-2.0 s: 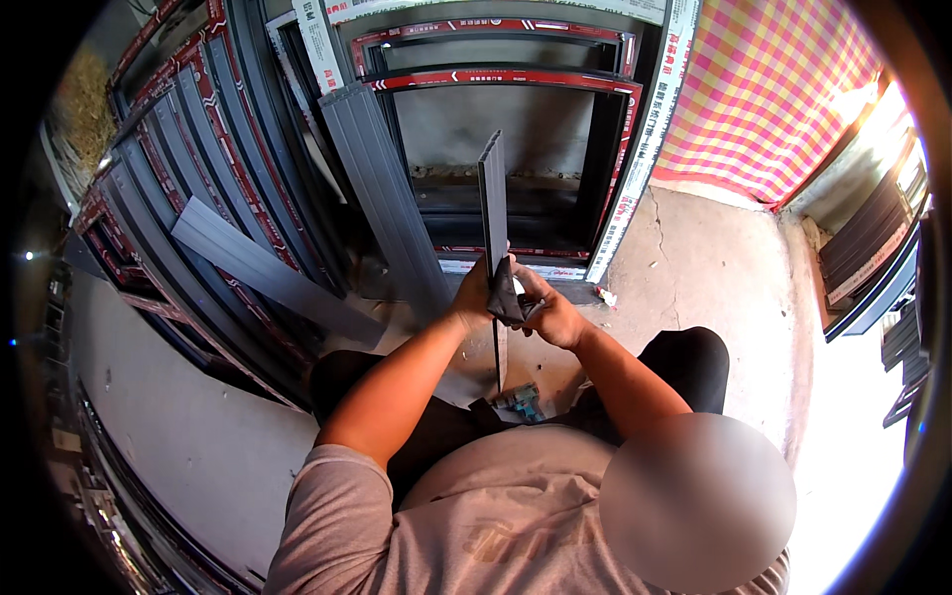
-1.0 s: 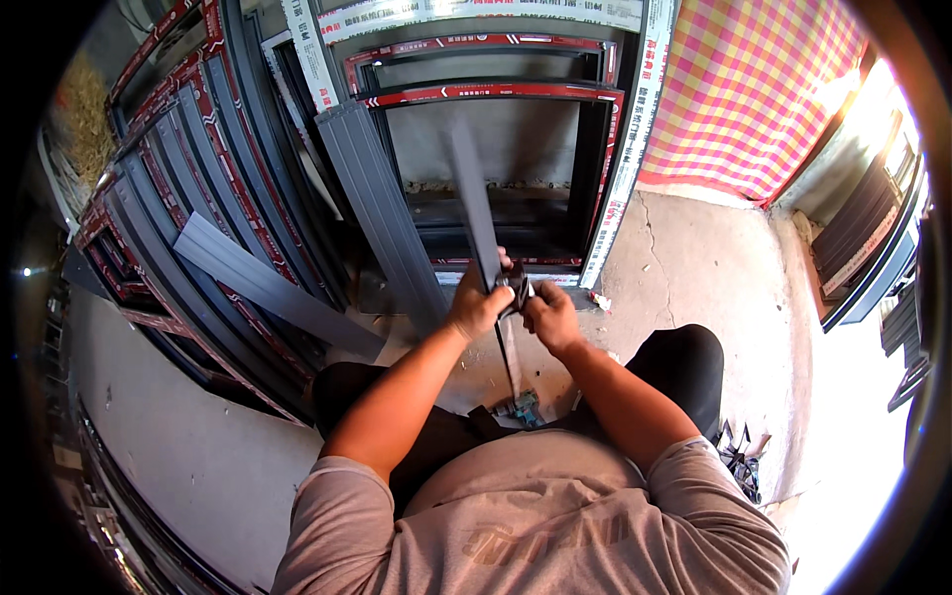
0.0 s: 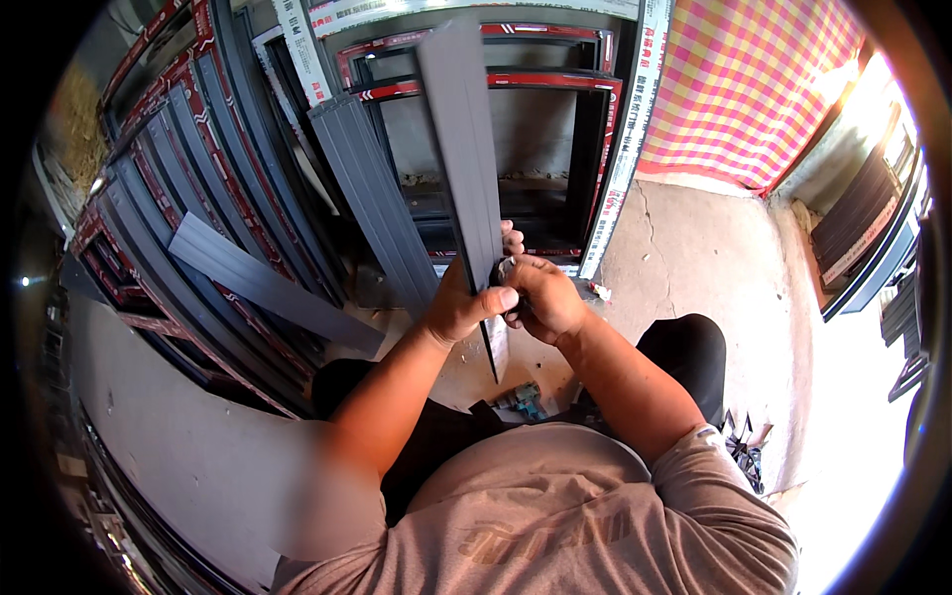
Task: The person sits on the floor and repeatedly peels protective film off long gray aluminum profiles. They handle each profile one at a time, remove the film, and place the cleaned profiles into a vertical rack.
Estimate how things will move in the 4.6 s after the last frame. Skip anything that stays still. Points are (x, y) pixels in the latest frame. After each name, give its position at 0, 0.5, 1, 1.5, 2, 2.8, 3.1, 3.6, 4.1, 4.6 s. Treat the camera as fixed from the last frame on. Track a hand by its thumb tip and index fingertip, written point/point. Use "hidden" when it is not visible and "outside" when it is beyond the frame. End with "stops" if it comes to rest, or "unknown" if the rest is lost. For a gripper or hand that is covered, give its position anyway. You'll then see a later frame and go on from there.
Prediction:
long gray aluminum profile: (478, 223) (337, 229) (365, 273) (312, 276) (441, 201) (501, 290) (492, 290) (495, 283) (495, 283) (503, 282)
black and white protective film strip: (506, 295) (493, 283) (665, 296) (742, 468) hidden hidden hidden hidden hidden hidden
black and white protective film strip: hidden hidden hidden hidden (440, 170) (508, 285) (499, 284) (505, 281) stops
left hand: (509, 297)/(511, 233) (356, 260)/(382, 177) (188, 309)/(211, 204) (167, 298)/(193, 216) (452, 241)/(440, 221) (508, 309)/(505, 294) (508, 297)/(505, 283) (509, 293)/(509, 282) (509, 291)/(507, 277) (509, 290)/(511, 267)
right hand: (508, 275)/(495, 272) (533, 273)/(539, 270) (747, 288)/(753, 294) (786, 484)/(781, 491) (773, 335)/(769, 332) (497, 226)/(490, 184) (485, 239)/(489, 204) (490, 237)/(498, 207) (504, 229)/(497, 204) (493, 236)/(503, 236)

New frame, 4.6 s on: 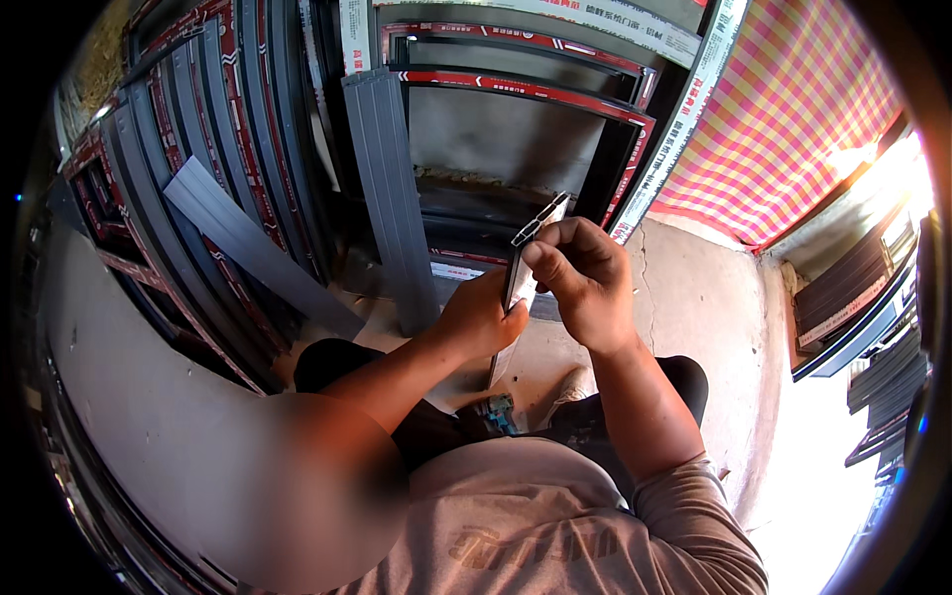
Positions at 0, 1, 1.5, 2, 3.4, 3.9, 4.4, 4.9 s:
long gray aluminum profile: (516, 295) (521, 299) (517, 279) (522, 279) (326, 195) (340, 186) (341, 195) (243, 255)
black and white protective film strip: (524, 290) (525, 290) (531, 296) (568, 309) (533, 269) (461, 316) (456, 292) (733, 325)
left hand: (521, 305)/(526, 282) (540, 334)/(545, 271) (522, 293)/(518, 230) (532, 312)/(529, 271) (327, 235)/(368, 150) (340, 224)/(392, 151) (335, 240)/(372, 145) (186, 275)/(195, 172)
right hand: (532, 251)/(541, 252) (545, 252)/(535, 270) (558, 289)/(561, 304) (609, 268)/(594, 255) (610, 243)/(594, 235) (465, 314)/(467, 292) (490, 290)/(496, 281) (736, 323)/(730, 330)

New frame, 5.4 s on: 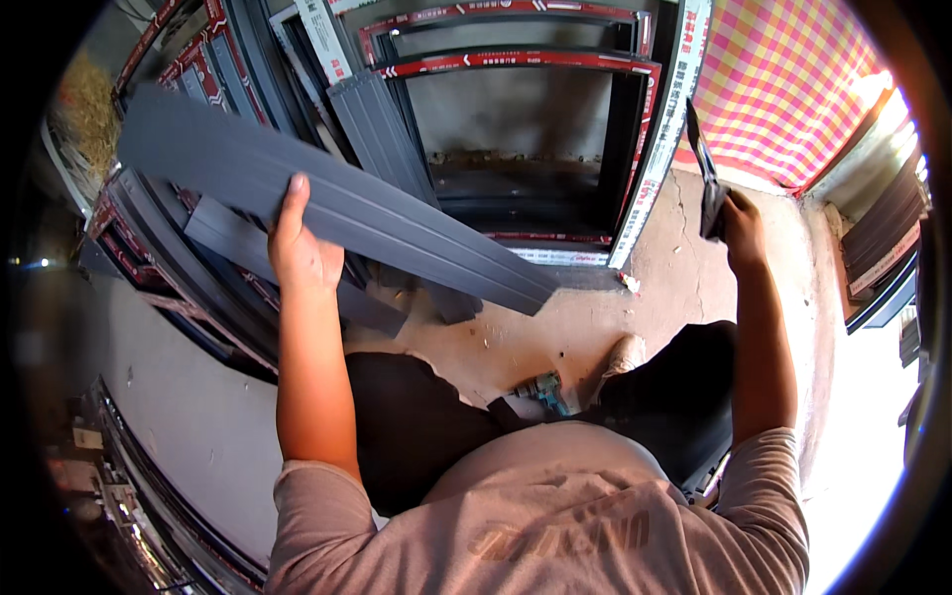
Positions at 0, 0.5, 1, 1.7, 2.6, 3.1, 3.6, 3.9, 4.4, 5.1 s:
long gray aluminum profile: (345, 205) (411, 209) (413, 210) (412, 188) stops
black and white protective film strip: (710, 186) (628, 209) (622, 230) (553, 275) (539, 266) (752, 463) hidden hidden hidden hidden
left hand: (304, 181)/(304, 164) (390, 193)/(390, 189) (402, 198)/(391, 211) (590, 305)/(575, 250) (551, 251)/(555, 234) (511, 278)/(506, 220) (576, 262)/(579, 262) (498, 238)/(514, 250) (448, 238)/(467, 245) (457, 238)/(500, 246)
right hand: (722, 194)/(711, 204) (656, 215)/(654, 217) (648, 227)/(647, 229) (575, 258)/(566, 255) (568, 277)/(568, 261) (788, 437)/(809, 423) (672, 231)/(666, 233) (571, 262)/(554, 264) (535, 262)/(512, 268) (545, 280)/(533, 287)

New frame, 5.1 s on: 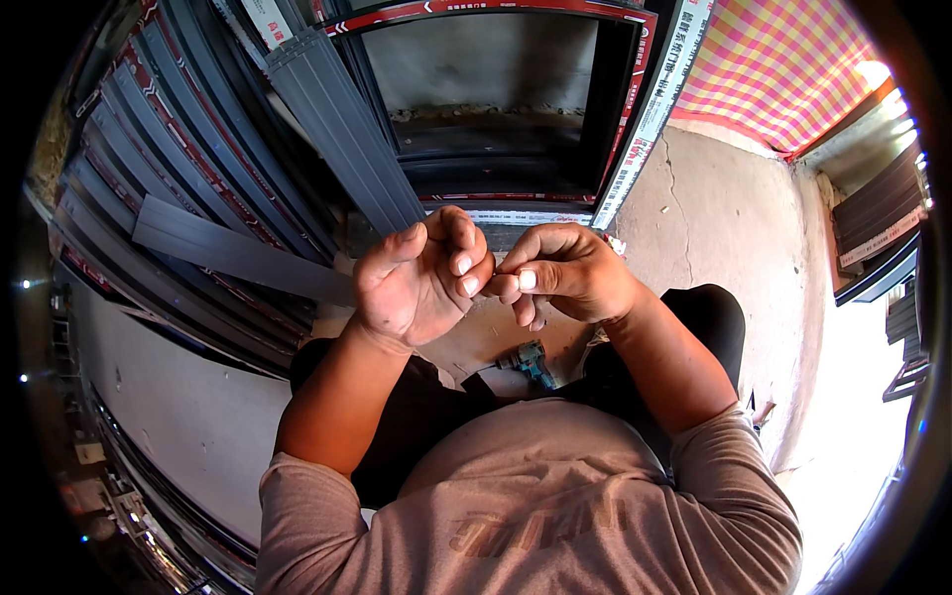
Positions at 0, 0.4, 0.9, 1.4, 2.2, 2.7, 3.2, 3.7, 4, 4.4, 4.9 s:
left hand: (410, 229)/(465, 236) (413, 221)/(475, 230) (500, 280)/(511, 273) (497, 284)/(500, 272) (442, 232)/(440, 253) (434, 207)/(440, 241) (432, 206)/(442, 244) (427, 204)/(448, 237) (428, 207)/(450, 238) (422, 205)/(449, 234) (427, 208)/(458, 238)
right hand: (522, 271)/(509, 279) (530, 267)/(519, 274) (526, 269)/(516, 278) (521, 272)/(519, 277) (532, 242)/(524, 247) (527, 254)/(509, 248) (532, 249)/(510, 255) (531, 282)/(513, 269) (535, 269)/(513, 265) (530, 271)/(511, 267) (529, 282)/(516, 283)

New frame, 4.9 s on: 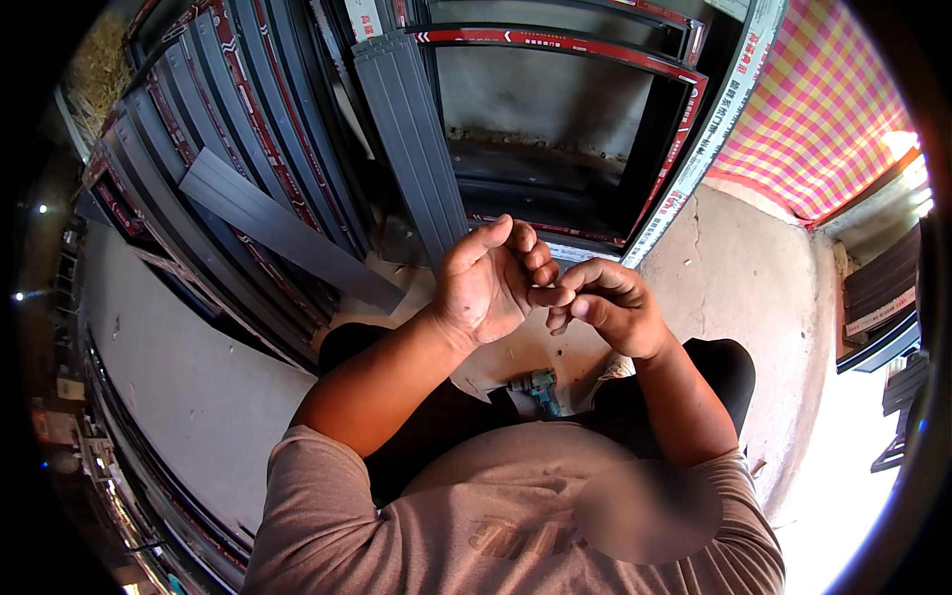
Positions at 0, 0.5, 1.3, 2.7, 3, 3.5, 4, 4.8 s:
long gray aluminum profile: (421, 167) (421, 167) (426, 181) (411, 197) (408, 179) (432, 193) (425, 154) (369, 160)
left hand: (500, 216)/(523, 248) (424, 188)/(452, 220) (397, 102)/(378, 78) (395, 153)/(396, 149) (371, 129)/(375, 131) (309, 124)/(317, 124) (502, 197)/(501, 194) (289, 156)/(334, 126)
right hand: (577, 297)/(565, 297) (586, 319)/(570, 310) (554, 233)/(543, 220) (569, 282)/(566, 266) (569, 268)/(563, 257) (561, 246)/(560, 237) (559, 213)/(553, 211) (582, 228)/(593, 217)

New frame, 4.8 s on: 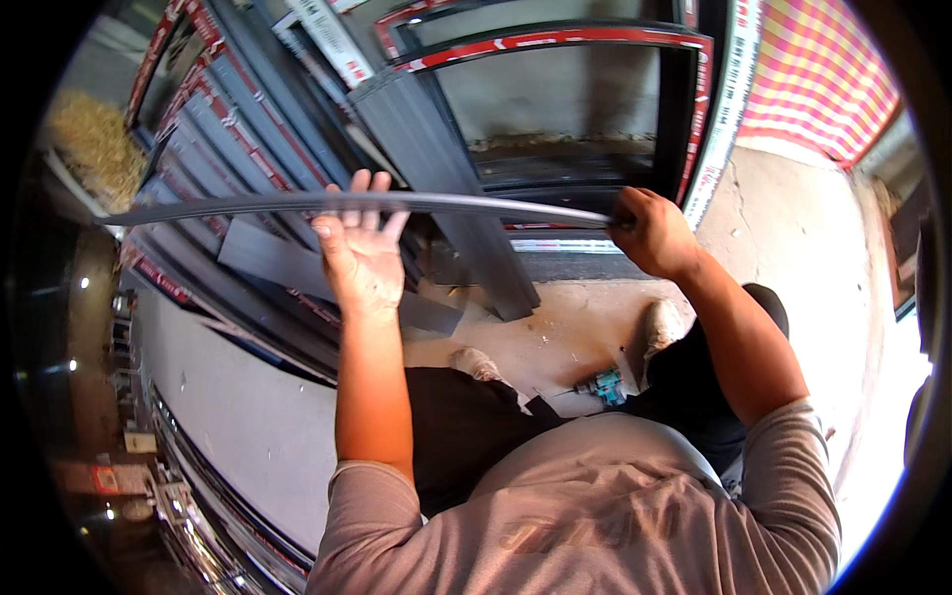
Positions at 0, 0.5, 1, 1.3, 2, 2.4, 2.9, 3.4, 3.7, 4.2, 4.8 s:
long gray aluminum profile: (394, 201) (352, 207) (344, 189) (359, 167) (411, 153) (447, 181) (485, 146) (694, 128) (686, 87) (575, 142) (568, 112)
left hand: (309, 228)/(347, 184) (329, 231)/(335, 167) (379, 219)/(390, 168) (415, 219)/(418, 194) (489, 206)/(504, 208) (367, 184)/(369, 183) (373, 196)/(371, 183) (562, 335)/(559, 300) (549, 327)/(556, 283) (524, 310)/(521, 268) (511, 301)/(508, 260)
right hand: (617, 231)/(627, 217) (606, 240)/(609, 209) (605, 261)/(601, 226) (598, 261)/(595, 229) (568, 286)/(578, 198) (602, 265)/(598, 189) (652, 186)/(659, 169) (765, 132)/(737, 107) (681, 107)/(666, 108) (571, 146)/(578, 155) (565, 121)/(573, 128)

